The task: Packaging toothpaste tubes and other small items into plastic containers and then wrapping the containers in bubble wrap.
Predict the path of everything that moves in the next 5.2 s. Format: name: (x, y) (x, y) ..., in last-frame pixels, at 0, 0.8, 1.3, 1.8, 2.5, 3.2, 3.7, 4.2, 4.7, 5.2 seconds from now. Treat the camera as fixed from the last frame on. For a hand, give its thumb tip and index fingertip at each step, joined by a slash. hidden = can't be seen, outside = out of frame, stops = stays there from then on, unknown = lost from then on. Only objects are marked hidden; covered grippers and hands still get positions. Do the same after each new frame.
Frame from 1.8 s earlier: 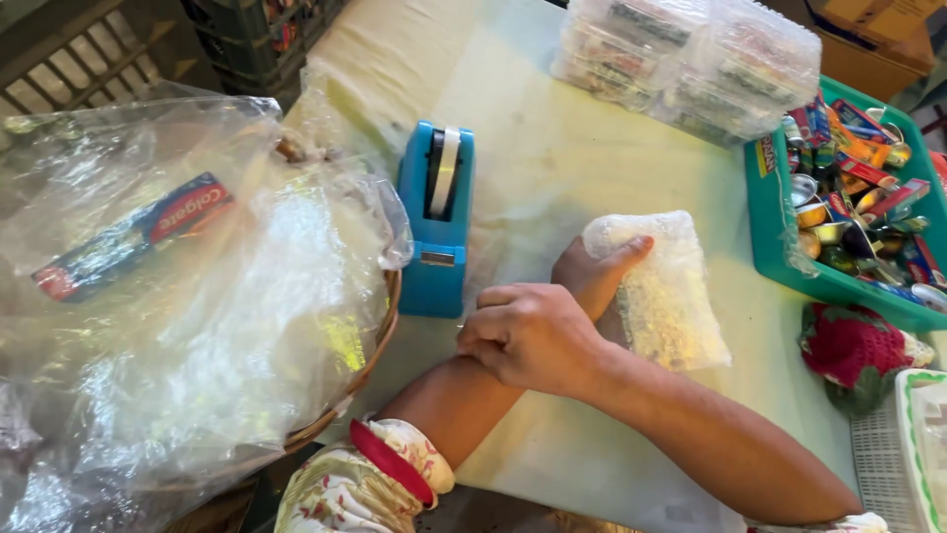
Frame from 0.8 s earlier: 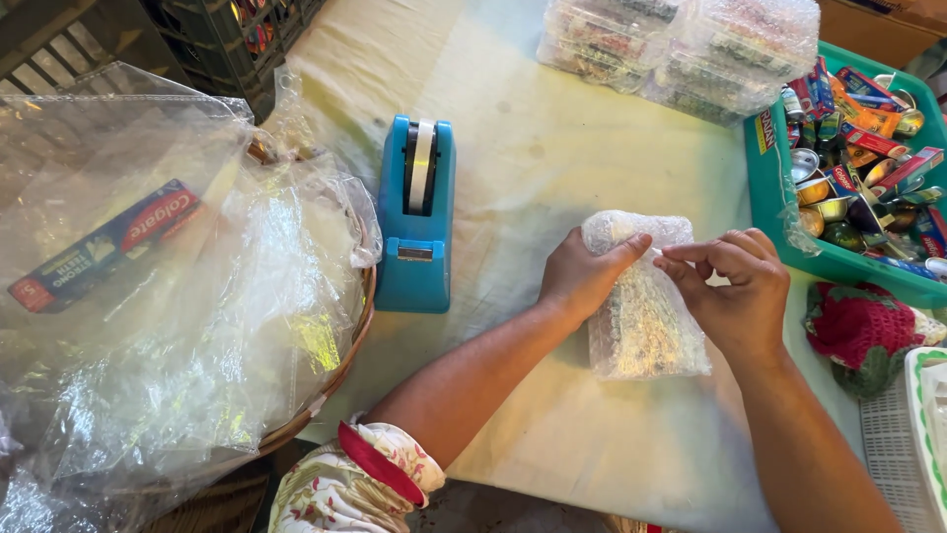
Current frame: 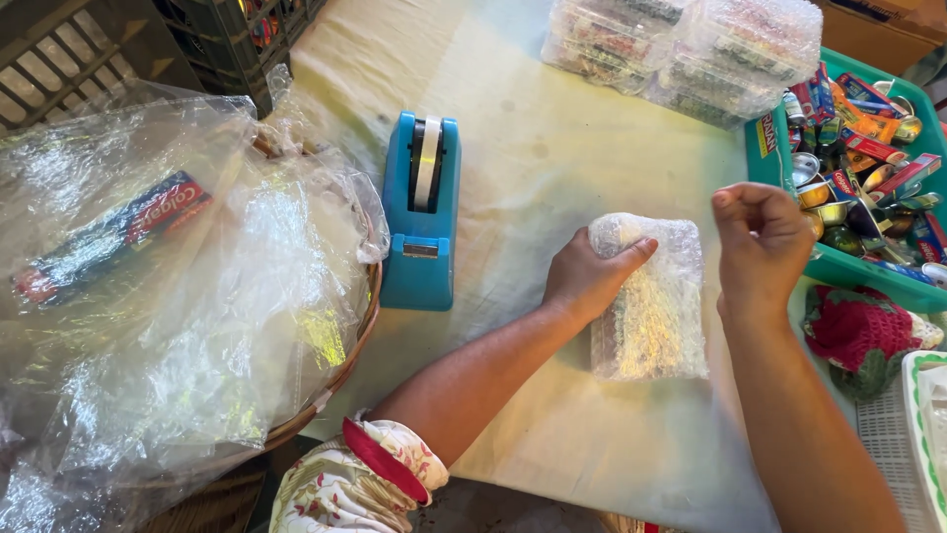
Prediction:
bubble-wrapped plastic container: (648, 296) (644, 298) (645, 299) (645, 293) (643, 292) (665, 301) (663, 308) (756, 259) (671, 236) (658, 248)
piece of clear tape: (719, 194) (648, 273) (643, 280) hidden hidden hidden hidden hidden hidden hidden
left hand: (653, 245)/(614, 241) (652, 247)/(603, 247) (651, 247)/(607, 246) (650, 241)/(607, 244) (656, 235)/(616, 235) (662, 252)/(642, 230) (667, 259)/(641, 238) (640, 241)/(655, 251) (624, 250)/(617, 230) (628, 241)/(599, 216)
right hand: (714, 198)/(724, 201) (656, 278)/(662, 262) (648, 287)/(654, 271) (632, 341)/(637, 301) (645, 306)/(656, 243) (733, 306)/(698, 239) (701, 274)/(685, 253) (729, 289)/(752, 270) (679, 291)/(719, 250) (724, 251)/(693, 247)

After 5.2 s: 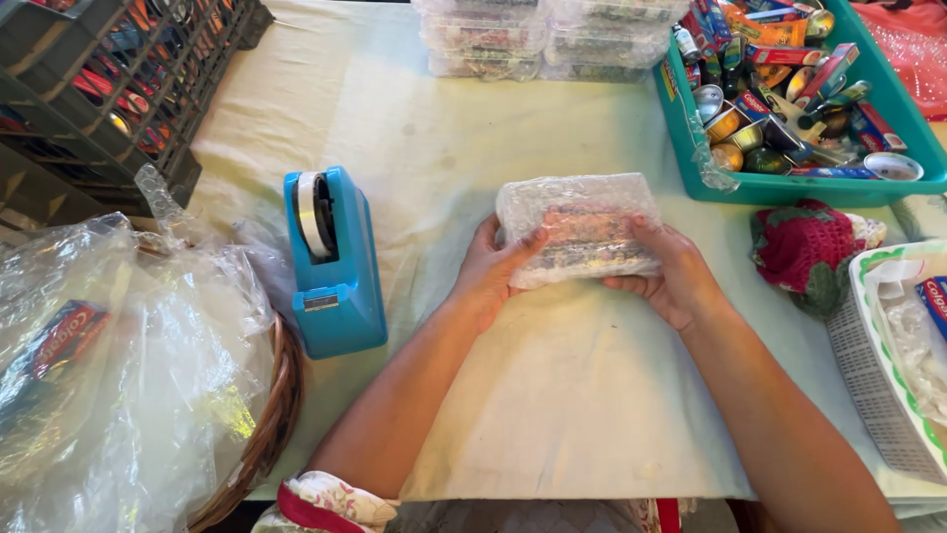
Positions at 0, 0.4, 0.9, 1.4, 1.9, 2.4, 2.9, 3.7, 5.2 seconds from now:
bubble-wrapped plastic container: (580, 228) (586, 218) (579, 197) (591, 41) outside outside outside outside outside
left hand: (542, 231)/(520, 210) (545, 244)/(538, 244) (539, 231)/(532, 225) (508, 233)/(501, 222) (538, 259)/(532, 251) (538, 262)/(533, 257) (537, 263)/(535, 256) (474, 224)/(475, 222) outside
right hand: (642, 214)/(618, 216) (643, 216)/(624, 213) (611, 237)/(652, 171) (619, 81)/(613, 51) outside (617, 5)/outside outside (394, 351)/(402, 308) (430, 316)/(431, 302)

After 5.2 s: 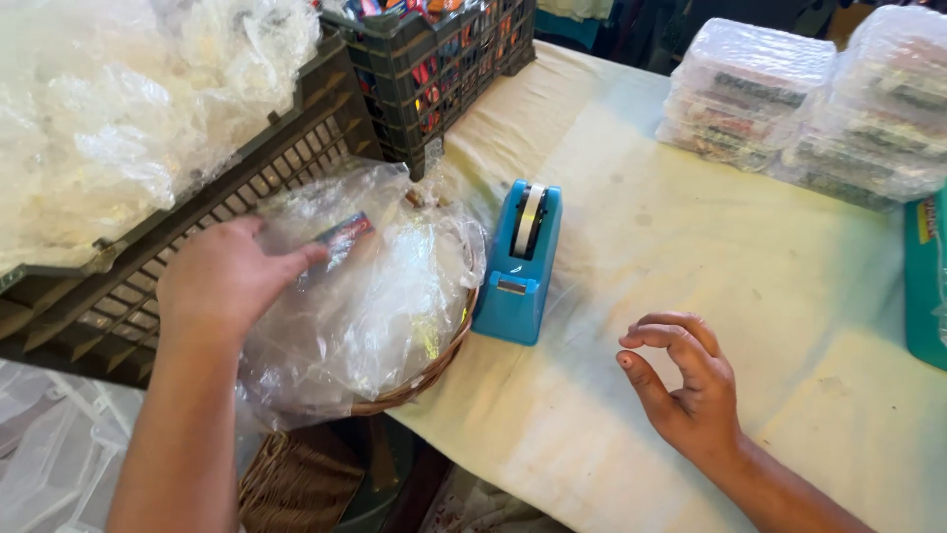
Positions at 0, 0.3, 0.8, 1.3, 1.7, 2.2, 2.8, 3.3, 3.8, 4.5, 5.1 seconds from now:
blue and red Colgate box: (323, 252) (323, 252) (323, 252) (323, 252) (323, 252) (323, 252) (323, 252) (298, 225) (339, 249) (344, 253) (313, 265)
small clear plastic pouch: hidden hidden (753, 334) (755, 347) (724, 346) (707, 345) (661, 344) (661, 344) hidden hidden hidden
clear plastic sheet: hidden hidden (383, 139) (484, 171) (484, 171) (512, 171) (590, 160) (384, 248) hidden hidden hidden
left hand: (313, 248)/(260, 227) (284, 216)/(274, 214) (762, 409)/(769, 398) (743, 418)/(751, 405) (719, 448)/(741, 415) (708, 447)/(735, 407) (448, 430)/(479, 408) (284, 251)/(275, 241) (326, 266)/(312, 242) (327, 254)/(311, 219) (300, 259)/(278, 231)
right hand: (622, 352)/(632, 340) (667, 337)/(678, 330) outside outside (676, 207)/(667, 192) (573, 192)/(560, 183) (622, 182)/(621, 183) (413, 295)/(391, 278) (396, 7)/outside (465, 15)/outside (407, 262)/(357, 215)

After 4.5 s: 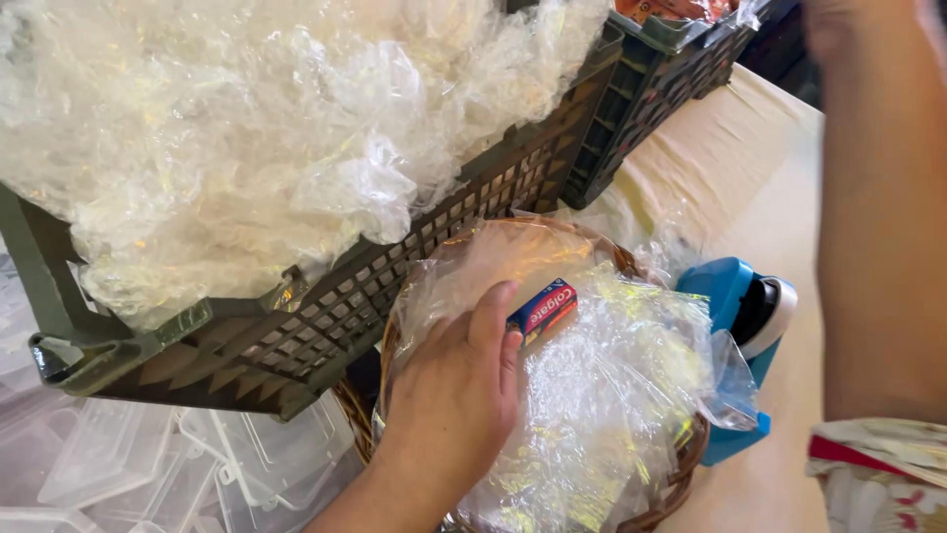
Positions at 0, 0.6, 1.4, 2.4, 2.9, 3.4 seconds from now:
blue and red Colgate box: (518, 326) (506, 361) (741, 438) stops
Colgate box with dark green item: hidden (564, 375) (729, 441) stops
small clear plastic pouch: hidden hidden (878, 484) outside (943, 503) (933, 500)
left hand: (516, 339)/(504, 286) (519, 375)/(490, 321) outside outside outside outside
right hand: (730, 27)/outside (623, 381)/(581, 307) (812, 340)/(828, 294) outside outside outside

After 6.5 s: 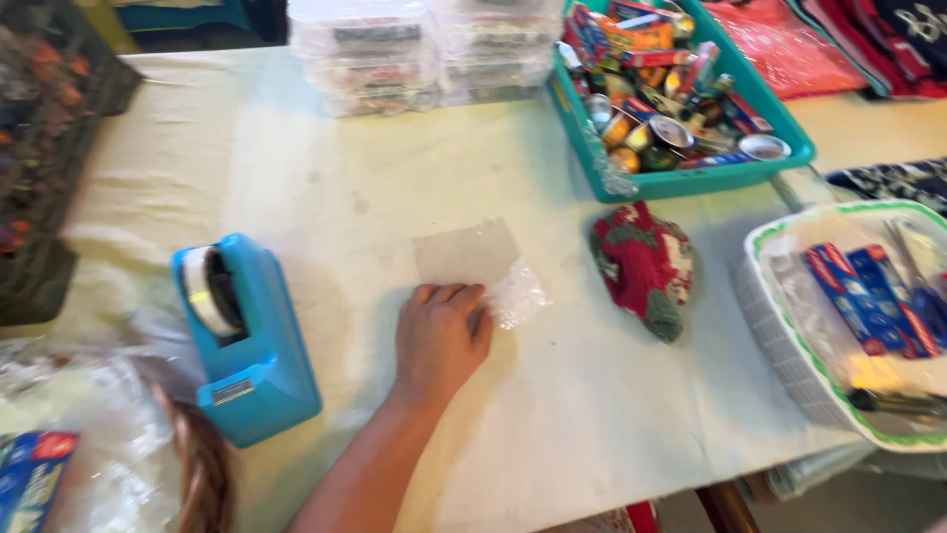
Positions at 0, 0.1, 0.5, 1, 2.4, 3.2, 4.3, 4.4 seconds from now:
small clear plastic pouch: (476, 272) (468, 278) (429, 289) (423, 267) (470, 272) stops
red and green knitted cloth: (644, 266) (644, 266) (644, 266) (644, 266) (644, 266) (534, 293) (674, 271) (674, 271)
small Colgate toothpaste box: hidden hidden hidden hidden (512, 262) (481, 304) (501, 289) (514, 291)
left hand: (484, 312)/(482, 293) (485, 310)/(482, 292) (477, 310)/(481, 303) (476, 323)/(478, 314) (507, 316)/(471, 257) (494, 320)/(501, 300) (479, 300)/(485, 287) (486, 304)/(487, 290)

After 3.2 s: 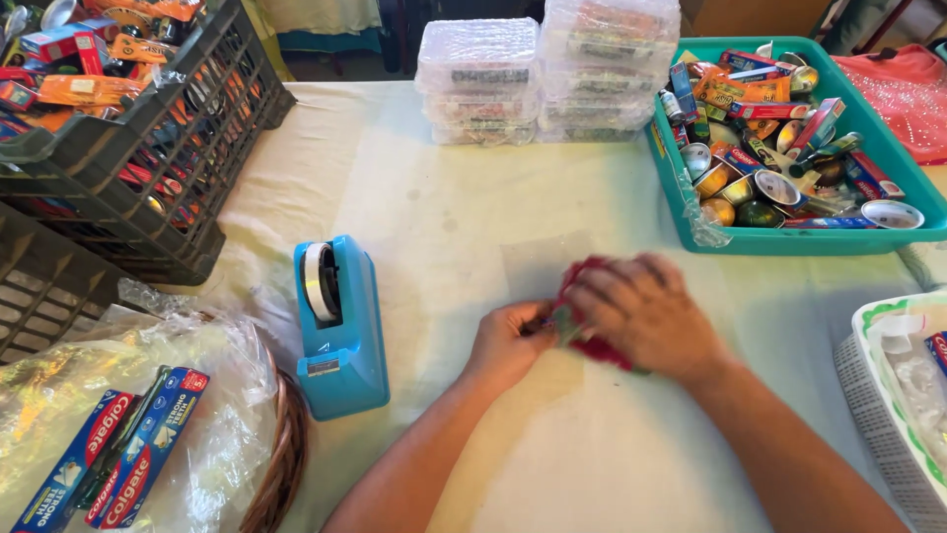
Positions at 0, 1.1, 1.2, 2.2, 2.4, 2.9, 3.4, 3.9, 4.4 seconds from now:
small clear plastic pouch: (550, 274) (550, 274) (550, 274) (536, 242) (548, 249) (537, 244) stops
red and green knitted cloth: (596, 314) (739, 311) stops
small Colgate toothpaste box: (545, 318) (565, 307) (578, 312) (635, 239) (641, 235) (602, 288) (620, 307) (617, 321) (607, 304)
left hand: (554, 336)/(564, 318) (543, 314)/(550, 303) (549, 319)/(552, 307) (576, 286)/(557, 285) (569, 292)/(565, 293) (564, 292)/(546, 293) (561, 291)/(548, 293) (565, 308)/(563, 295) (561, 293)/(557, 288)
right hand: (587, 334)/(571, 291) (609, 329)/(587, 282) (610, 325)/(592, 288) (638, 278)/(648, 255) (640, 276)/(652, 251) (631, 308)/(629, 284) (643, 315)/(632, 299) (648, 330)/(633, 314) (619, 318)/(608, 306)

